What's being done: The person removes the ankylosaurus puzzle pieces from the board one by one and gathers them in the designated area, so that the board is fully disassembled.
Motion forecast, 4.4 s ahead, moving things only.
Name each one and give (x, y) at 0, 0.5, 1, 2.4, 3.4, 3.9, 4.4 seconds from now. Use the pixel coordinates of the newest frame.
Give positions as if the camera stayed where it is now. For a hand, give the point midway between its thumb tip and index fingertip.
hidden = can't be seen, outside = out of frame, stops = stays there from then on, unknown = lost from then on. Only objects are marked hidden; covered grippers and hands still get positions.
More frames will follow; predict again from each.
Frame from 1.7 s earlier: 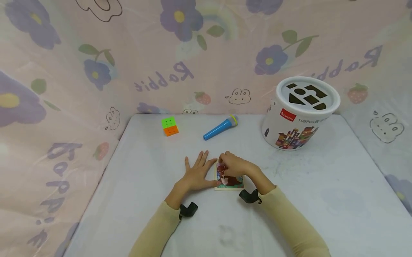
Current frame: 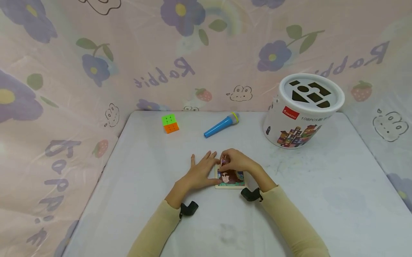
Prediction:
pink and red-brown corner puzzle piece: (225, 161) (229, 160) (266, 168) (272, 170) stops
right hand: (223, 167) (228, 165) (264, 173) (229, 166) stops

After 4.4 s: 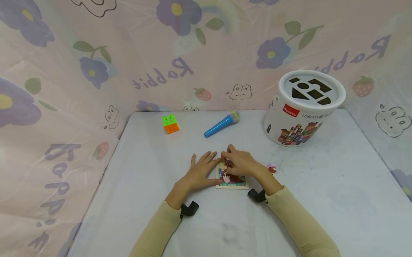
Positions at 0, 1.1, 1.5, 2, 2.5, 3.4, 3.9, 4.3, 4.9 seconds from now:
pink puzzle piece with brown spikes: (230, 163) (231, 162) (236, 154) (284, 166) (288, 170) (290, 170) stops
right hand: (228, 167) (228, 167) (234, 158) (286, 163) (291, 169) (261, 163) (240, 167) (239, 168) (238, 171)

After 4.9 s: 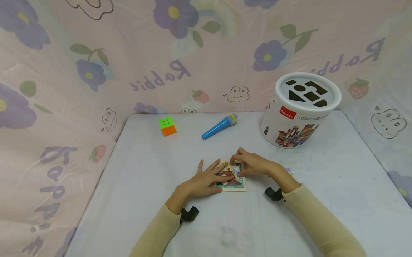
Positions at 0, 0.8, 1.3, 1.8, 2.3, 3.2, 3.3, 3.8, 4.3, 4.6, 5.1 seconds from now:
lilac, white and green corner puzzle piece: (238, 167) (238, 167) (238, 167) (238, 167) (238, 167) (239, 167) (240, 167) (244, 167) (254, 164) (286, 167) (308, 174)
right hand: (236, 172) (235, 174) (237, 173) (237, 173) (237, 172) (239, 174) (240, 174) (244, 169) (256, 164) (289, 164) (311, 172)

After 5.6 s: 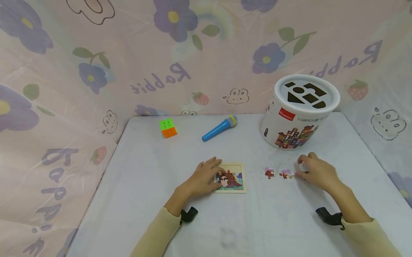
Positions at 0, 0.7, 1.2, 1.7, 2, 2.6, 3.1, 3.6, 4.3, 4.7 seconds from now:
blue and brown edge puzzle piece: (220, 176) (220, 176) (220, 176) (220, 176) (221, 175) (261, 184) (270, 185) (272, 190) stops

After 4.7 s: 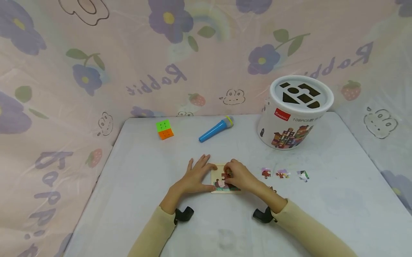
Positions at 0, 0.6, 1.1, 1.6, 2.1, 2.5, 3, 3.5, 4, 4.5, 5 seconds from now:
red-brown center puzzle piece: (226, 176) (227, 175) (226, 175) (262, 176) (290, 190) stops
right hand: (227, 178) (226, 177) (228, 174) (263, 173) (292, 187) (290, 189) (289, 190) (251, 177) (233, 178) stops

